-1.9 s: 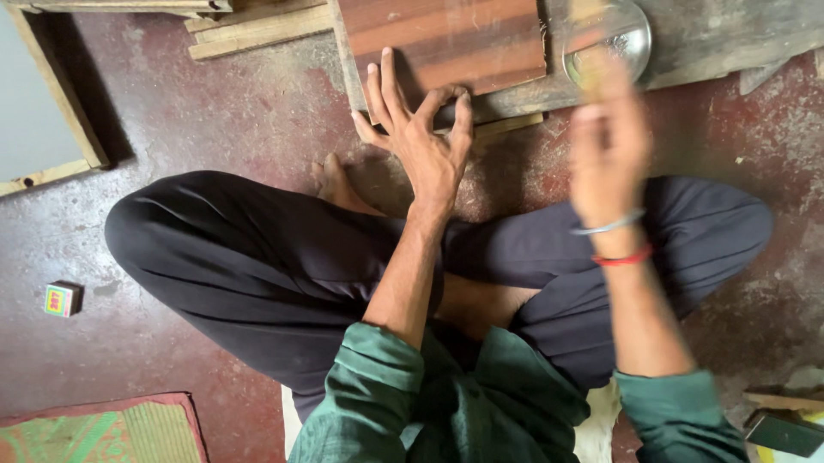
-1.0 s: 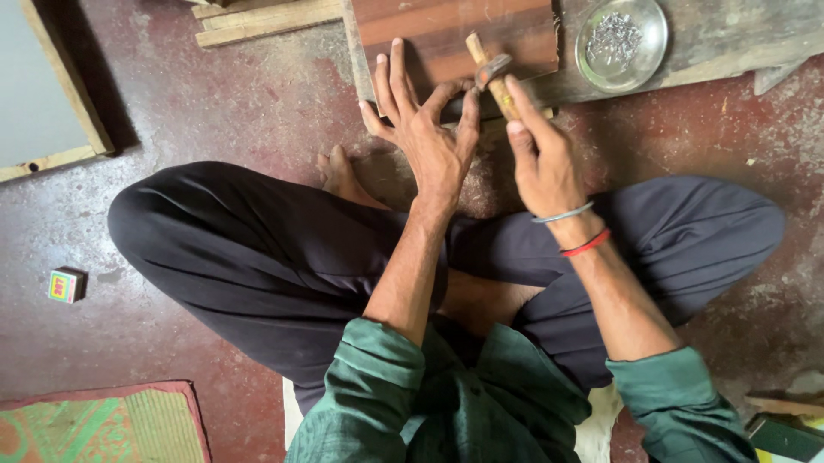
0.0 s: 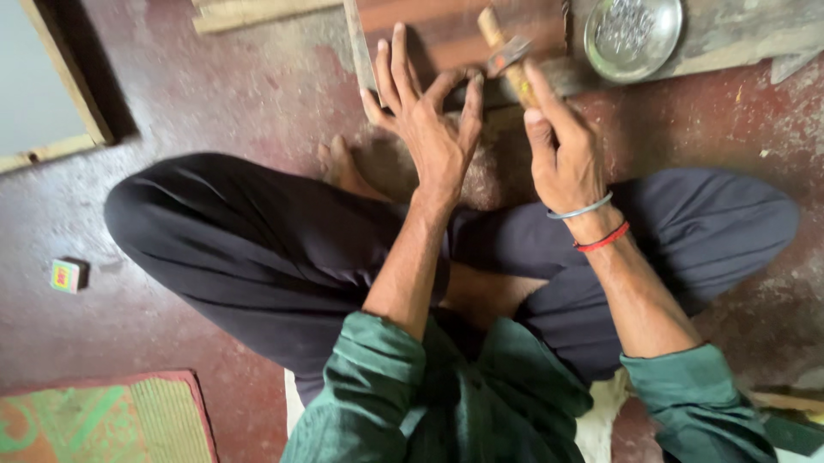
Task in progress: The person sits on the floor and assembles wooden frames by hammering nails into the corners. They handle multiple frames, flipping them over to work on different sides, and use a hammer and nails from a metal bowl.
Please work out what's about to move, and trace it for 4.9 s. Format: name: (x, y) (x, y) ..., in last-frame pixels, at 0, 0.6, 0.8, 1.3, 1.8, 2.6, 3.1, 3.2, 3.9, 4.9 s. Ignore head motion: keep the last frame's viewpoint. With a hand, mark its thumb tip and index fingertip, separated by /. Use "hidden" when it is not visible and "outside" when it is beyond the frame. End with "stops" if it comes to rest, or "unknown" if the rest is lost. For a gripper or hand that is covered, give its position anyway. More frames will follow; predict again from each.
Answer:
small hammer with wooden handle: (519, 81) (521, 79) (517, 88) (512, 90) (514, 94) (503, 102) (507, 76) (552, 64) (507, 91) (564, 26)
wooden frame with red-brown backing: (460, 31) (460, 31) (460, 31) (460, 31) (460, 31) (460, 31) (460, 31) (460, 31) (460, 31) outside
left hand: (477, 85)/(465, 79) (475, 86)/(463, 80) (473, 85)/(463, 79) (457, 87)/(453, 82) (452, 86)/(449, 76) (450, 88)/(448, 76) (447, 88)/(444, 76) (446, 88)/(443, 76) (446, 97)/(442, 87) (386, 88)/(352, 86)
right hand: (526, 112)/(527, 69) (525, 110)/(526, 64) (526, 115)/(527, 68) (518, 116)/(526, 74) (518, 116)/(532, 70) (514, 119)/(522, 77) (520, 104)/(531, 60) (547, 104)/(562, 61) (516, 121)/(521, 80) (558, 41)/(568, 36)

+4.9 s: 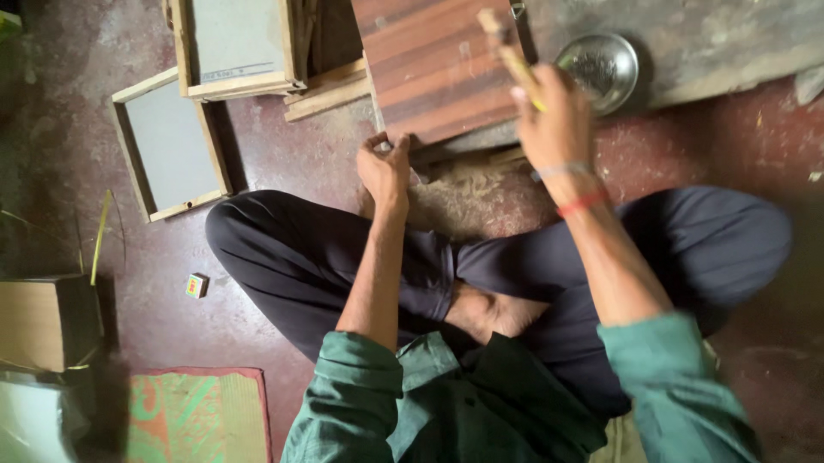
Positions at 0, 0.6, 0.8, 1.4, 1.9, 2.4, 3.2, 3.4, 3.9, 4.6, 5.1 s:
small hammer with wooden handle: (525, 80) (493, 80) (487, 88) (459, 89) (380, 66) (379, 69) (425, 59) (610, 4) (696, 50) stops
wooden frame with red-brown backing: (438, 54) (427, 61) (375, 55) outside outside stops
wooden frame with red-brown backing: (170, 144) (170, 144) (170, 144) (170, 144) (170, 144) (79, 154) outside outside (424, 88) (407, 90) (410, 90)
left hand: (403, 138)/(381, 139) (372, 130)/(380, 127) (323, 119)/(323, 108) (264, 23)/outside (224, 85)/(224, 80) (212, 178)/(209, 171) (114, 272)/(111, 263) (123, 245)/(120, 229) (357, 170)/(366, 149) (409, 158)/(395, 118) (453, 139)/(479, 61)
right hand: (521, 91)/(531, 87) (497, 106)/(511, 98) (499, 114)/(507, 106) (472, 115)/(485, 109) (421, 87)/(420, 64) (418, 83)/(420, 67) (462, 74)/(465, 51) (611, 43)/(627, 24) (677, 74)/(702, 58) (480, 115)/(503, 84) (489, 112)/(508, 81)

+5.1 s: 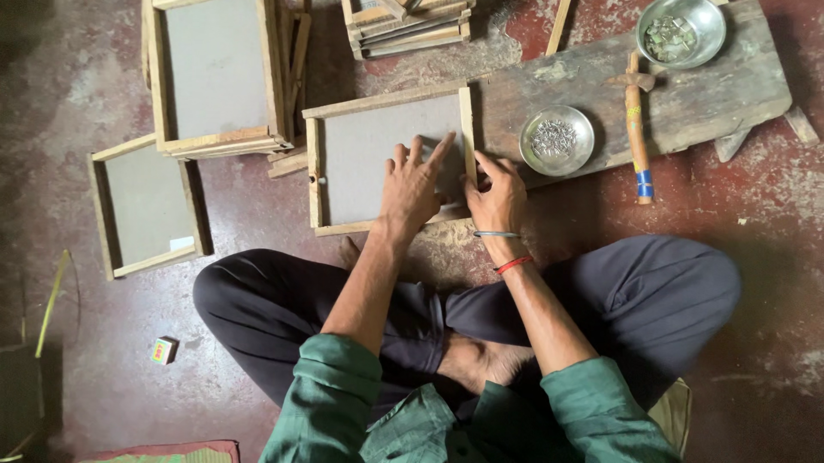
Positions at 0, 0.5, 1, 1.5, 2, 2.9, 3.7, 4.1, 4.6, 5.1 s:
wooden frame with red-brown backing: (390, 157) (390, 157) (390, 157) (381, 147) (387, 154) (417, 114) (428, 130) stops
left hand: (432, 200)/(451, 132) (437, 201)/(457, 131) (437, 204)/(455, 132) (392, 228)/(406, 184) (349, 212)/(364, 191) (399, 209)/(407, 198) (409, 197)/(416, 199) (410, 199)/(417, 200) (411, 197)/(409, 199) (407, 191)/(412, 196)
right hand: (464, 176)/(479, 149) (460, 176)/(473, 147) (461, 182)/(473, 150) (461, 223)/(462, 153) (484, 197)/(464, 157) (466, 161)/(461, 176) (484, 178)/(482, 176) stops

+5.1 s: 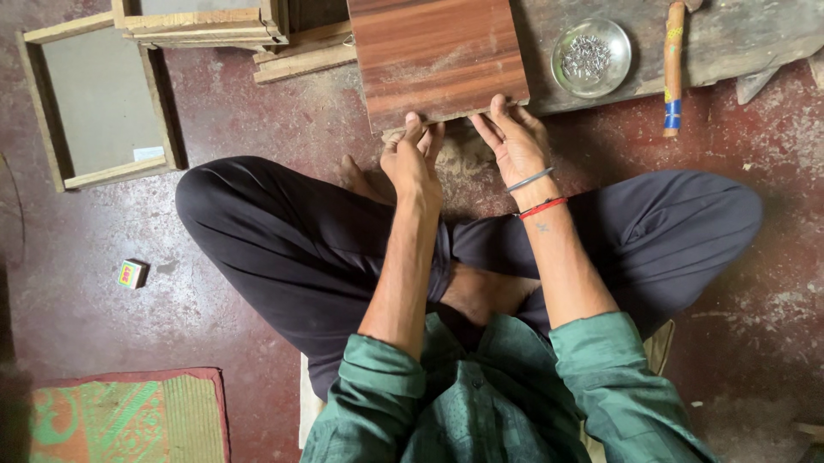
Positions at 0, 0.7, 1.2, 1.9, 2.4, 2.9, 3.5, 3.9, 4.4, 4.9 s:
left hand: (411, 115)/(415, 122) (409, 117)/(403, 133) (463, 121)/(476, 97) (461, 123)/(472, 95) (462, 122)/(473, 96) stops
right hand: (498, 102)/(495, 102) (512, 91)/(513, 85) (514, 97)/(518, 89) (514, 89)/(531, 80) (511, 90)/(522, 84) (535, 86)/(538, 79) (602, 55)/(603, 50) (627, 43)/(621, 39) (618, 50)/(617, 42) (619, 55)/(614, 39)

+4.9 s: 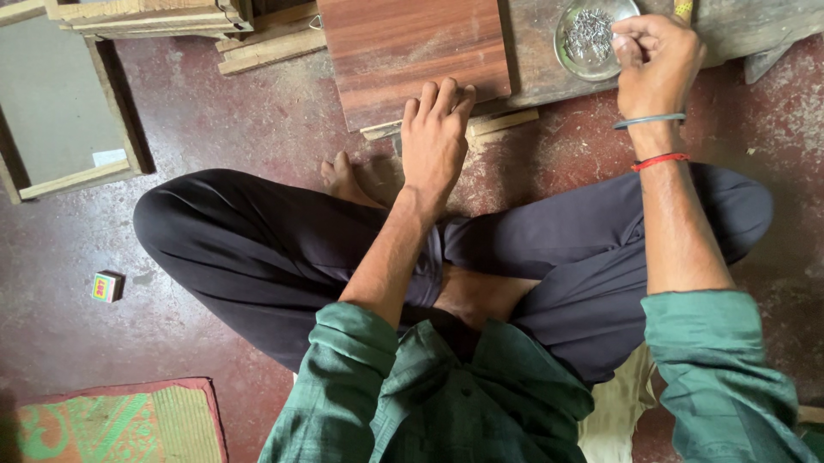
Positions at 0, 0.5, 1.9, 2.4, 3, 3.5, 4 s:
small metal nail: (613, 32) (614, 40) (498, 81) (495, 88) (498, 94) stops
left hand: (451, 114)/(465, 86) (451, 116)/(465, 87) (485, 92)/(483, 84) (490, 91)/(484, 82) (495, 97)/(488, 88) (492, 99)/(483, 88) (491, 104)/(479, 91)
right hand: (621, 42)/(617, 25) (621, 45)/(630, 19) (511, 83)/(508, 49) (519, 98)/(514, 75) (514, 97)/(514, 75) (513, 94)/(511, 72) (634, 51)/(641, 28)

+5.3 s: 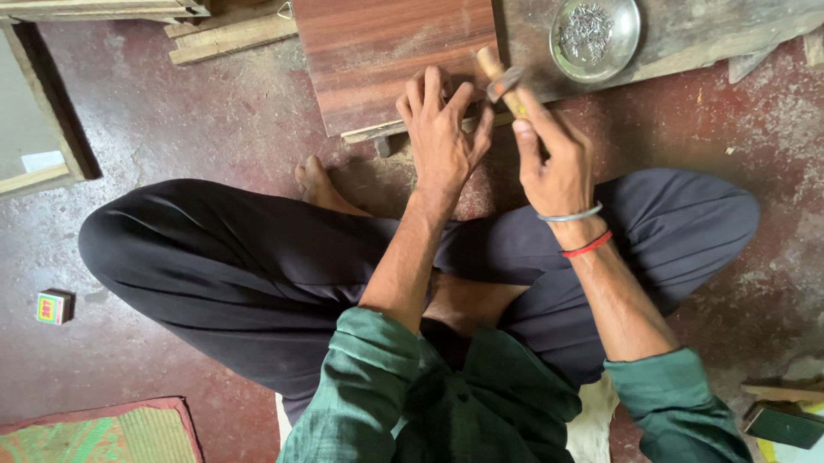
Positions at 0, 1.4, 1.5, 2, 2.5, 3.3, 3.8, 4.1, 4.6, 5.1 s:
small hammer with wooden handle: (515, 105) (521, 103) (533, 96) (544, 107) (523, 97) (498, 109) (522, 87) (507, 97) (527, 81) (520, 91)
left hand: (488, 111)/(470, 93) (484, 110)/(469, 93) (483, 111)/(469, 94) (472, 105)/(470, 94) (452, 108)/(467, 91) (447, 116)/(460, 97) stops
right hand: (523, 121)/(527, 84) (525, 119)/(527, 84) (527, 120)/(531, 85) (544, 126)/(555, 91) (522, 115)/(532, 79) (507, 120)/(520, 81) (519, 111)/(535, 71) (512, 109)/(526, 73) (519, 114)/(533, 75) (515, 115)/(525, 83)

